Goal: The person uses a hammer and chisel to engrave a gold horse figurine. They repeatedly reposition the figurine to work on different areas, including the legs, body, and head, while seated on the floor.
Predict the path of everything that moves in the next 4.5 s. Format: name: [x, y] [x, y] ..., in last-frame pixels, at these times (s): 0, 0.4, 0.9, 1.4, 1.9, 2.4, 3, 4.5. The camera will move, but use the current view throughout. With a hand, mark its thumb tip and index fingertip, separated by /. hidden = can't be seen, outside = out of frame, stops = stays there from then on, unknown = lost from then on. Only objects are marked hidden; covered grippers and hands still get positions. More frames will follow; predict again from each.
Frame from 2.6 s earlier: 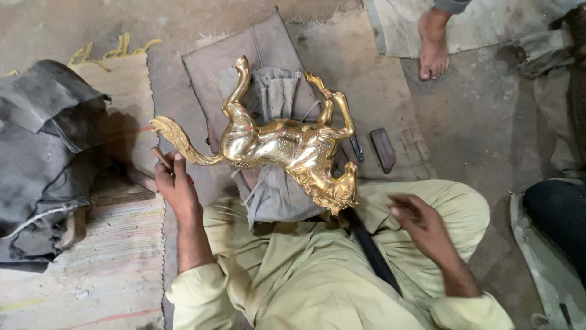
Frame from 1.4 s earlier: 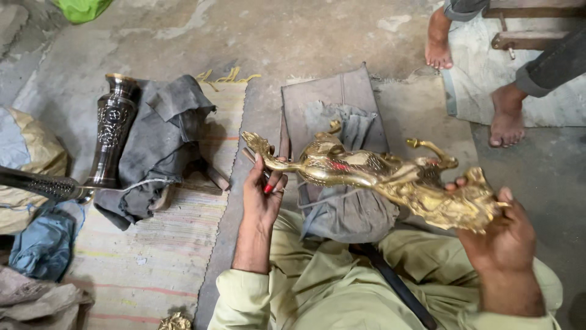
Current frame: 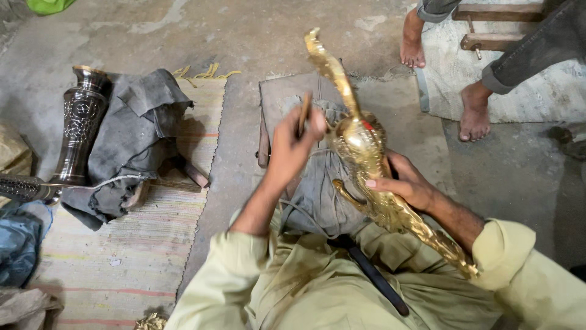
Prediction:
gold horse figurine: [374, 179] [431, 178] [450, 256] [388, 250] [332, 240] [336, 245] [328, 246] [326, 221]
small red-tipped chisel: [303, 116] [301, 205] [258, 164] [262, 181] [265, 196] [269, 211] [310, 210] [308, 152]
dark wooden hammer bar: [371, 273] [371, 273] [371, 273] [371, 273] hidden hidden hidden [377, 261]
wooden work stand padded with tied gray cloth: [313, 156] [317, 150] [317, 141] [316, 137] [311, 123] [316, 118] stops
left hand: [324, 121]/[322, 115] [300, 213]/[305, 206] [276, 173]/[257, 163] [287, 177]/[289, 171] [275, 163]/[278, 160] [281, 210]/[278, 206] [323, 220]/[319, 217] [316, 167]/[315, 146]
right hand: [371, 184]/[359, 158] [433, 172]/[403, 163] [463, 265]/[450, 257] [399, 251]/[387, 238] [326, 231]/[323, 227] [332, 239]/[327, 221] [324, 232]/[323, 224] [373, 268]/[373, 259]

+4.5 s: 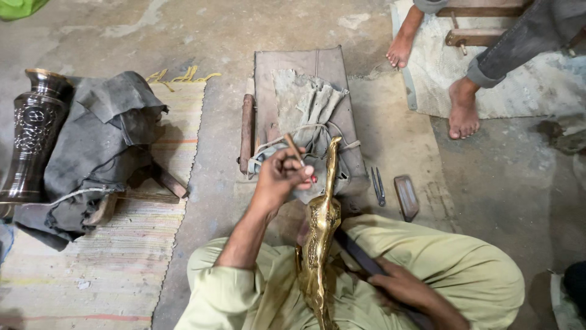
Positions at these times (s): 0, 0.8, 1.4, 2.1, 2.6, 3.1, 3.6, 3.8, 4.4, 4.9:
small red-tipped chisel: [299, 156] [342, 132] [347, 132] [343, 132] [344, 134] [346, 139] [344, 144] [338, 141] [342, 149] [342, 153]
dark wooden hammer bar: [377, 273] [426, 113] [428, 93] [434, 94] [437, 101] [448, 111] [434, 109] [437, 115] [444, 120] [437, 124]
left hand: [308, 172]/[306, 149] [349, 148]/[340, 133] [350, 148]/[348, 132] [348, 147]/[343, 129] [349, 148]/[342, 130] [345, 150]/[345, 134] [346, 156]/[338, 141] [342, 154]/[341, 139] [341, 159]/[335, 146] [330, 165]/[343, 146]
right hand: [372, 279]/[371, 270] [419, 125]/[420, 97] [431, 119]/[432, 96] [434, 115]/[436, 92] [438, 121]/[435, 96] [438, 122]/[435, 102] [433, 123]/[435, 104] [436, 129]/[433, 110] [435, 126]/[434, 111] [436, 136]/[441, 119]

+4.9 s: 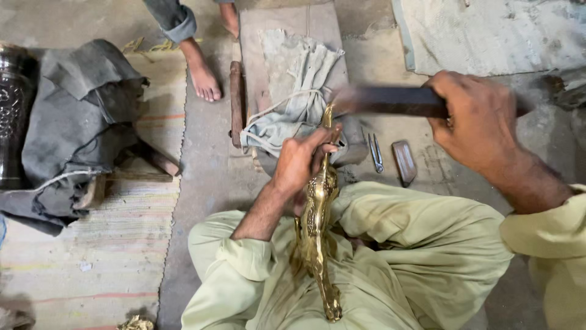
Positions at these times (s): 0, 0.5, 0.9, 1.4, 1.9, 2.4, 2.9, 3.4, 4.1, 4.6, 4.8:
small red-tipped chisel: [333, 136] [331, 140] [331, 146] [326, 149] [326, 149] [331, 157] [330, 160] [331, 156] [329, 143] [316, 83] [333, 66]
dark wooden hammer bar: [435, 103] [432, 107] [430, 111] [431, 115] [458, 107] [438, 130] [456, 137] [447, 130] [438, 130] [424, 124] [421, 107]
left hand: [321, 150]/[334, 128] [324, 148]/[328, 135] [317, 154]/[332, 136] [322, 157]/[325, 148] [316, 161]/[327, 146] [319, 166]/[328, 154] [318, 170]/[333, 155] [322, 162]/[329, 155] [322, 155]/[325, 146] [327, 99]/[324, 87] [340, 84]/[338, 73]
right hand: [432, 112]/[438, 93] [437, 122]/[432, 103] [434, 120]/[436, 103] [432, 126]/[430, 107] [441, 121]/[451, 103] [436, 128]/[430, 119] [444, 137]/[434, 123] [436, 134]/[428, 119] [438, 145]/[430, 122] [413, 133]/[408, 127] [408, 121]/[406, 110]

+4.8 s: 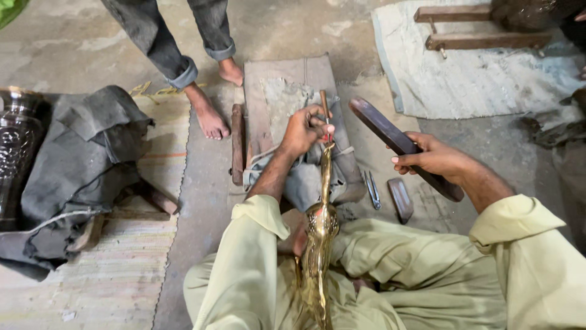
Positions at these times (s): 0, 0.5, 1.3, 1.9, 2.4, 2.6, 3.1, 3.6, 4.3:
dark wooden hammer bar: [405, 148] [395, 95] [407, 86] [400, 76] [384, 78] [383, 76] [387, 68] [402, 79] [390, 78]
right hand: [395, 161]/[392, 151] [390, 117]/[394, 92] [398, 98]/[401, 78] [402, 103]/[396, 83] [388, 100]/[378, 80] [392, 96]/[377, 81] [388, 91]/[381, 72] [393, 92]/[388, 74] [395, 103]/[388, 87]

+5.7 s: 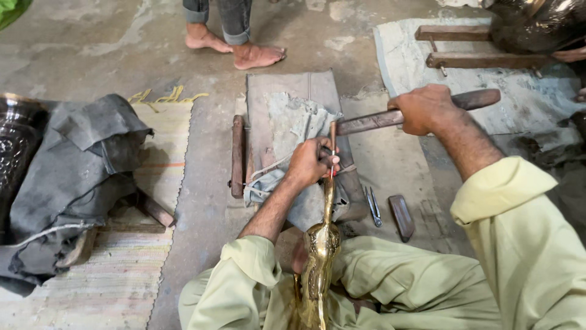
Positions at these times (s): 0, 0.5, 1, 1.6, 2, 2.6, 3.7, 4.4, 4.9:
small red-tipped chisel: [332, 147] [336, 149] [335, 151] [336, 152] [333, 155] [335, 155] [332, 159] [333, 162] [303, 268]
dark wooden hammer bar: [414, 113] [410, 119] [402, 120] [405, 123] [415, 116] [403, 106] [414, 125] [414, 136] [390, 252]
left hand: [338, 162]/[336, 155] [338, 163]/[338, 155] [339, 164]/[338, 158] [337, 166]/[337, 159] [338, 168]/[337, 160] [338, 169]/[337, 162] [336, 175]/[335, 165] [335, 176]/[332, 167] [314, 273]/[308, 259]
right hand: [407, 128]/[394, 113] [405, 130]/[391, 117] [400, 132]/[391, 118] [401, 134]/[394, 124] [405, 129]/[396, 116] [405, 136]/[398, 124] [414, 138]/[403, 126] [413, 151]/[403, 133] [387, 278]/[385, 265]

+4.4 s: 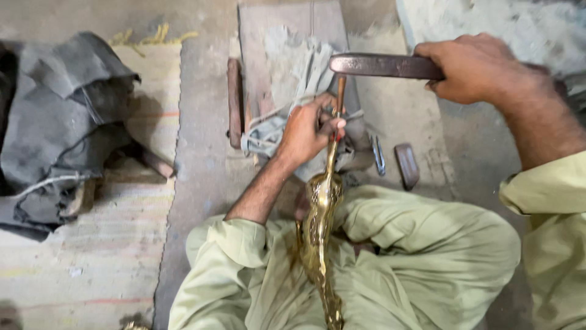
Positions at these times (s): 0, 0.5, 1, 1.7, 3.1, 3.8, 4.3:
gold horse figurine: [319, 225] [319, 225] [319, 225] [319, 225] [319, 225] [328, 242] [336, 266]
small red-tipped chisel: [339, 105] [307, 219] [327, 215] [330, 222] [274, 205] [342, 145] [339, 145]
dark wooden hammer bar: [438, 69] [397, 202] [411, 195] [420, 195] [426, 221] [373, 278] [373, 278]
left hand: [341, 122]/[337, 112] [319, 223]/[312, 210] [326, 226]/[328, 212] [326, 233]/[327, 215] [276, 213]/[283, 208] [332, 145]/[337, 140] [322, 144]/[334, 136]
right hand: [435, 88]/[424, 66] [393, 226]/[392, 212] [404, 197]/[399, 177] [421, 200]/[412, 182] [412, 232]/[418, 220] [335, 311]/[327, 283] outside/[329, 293]

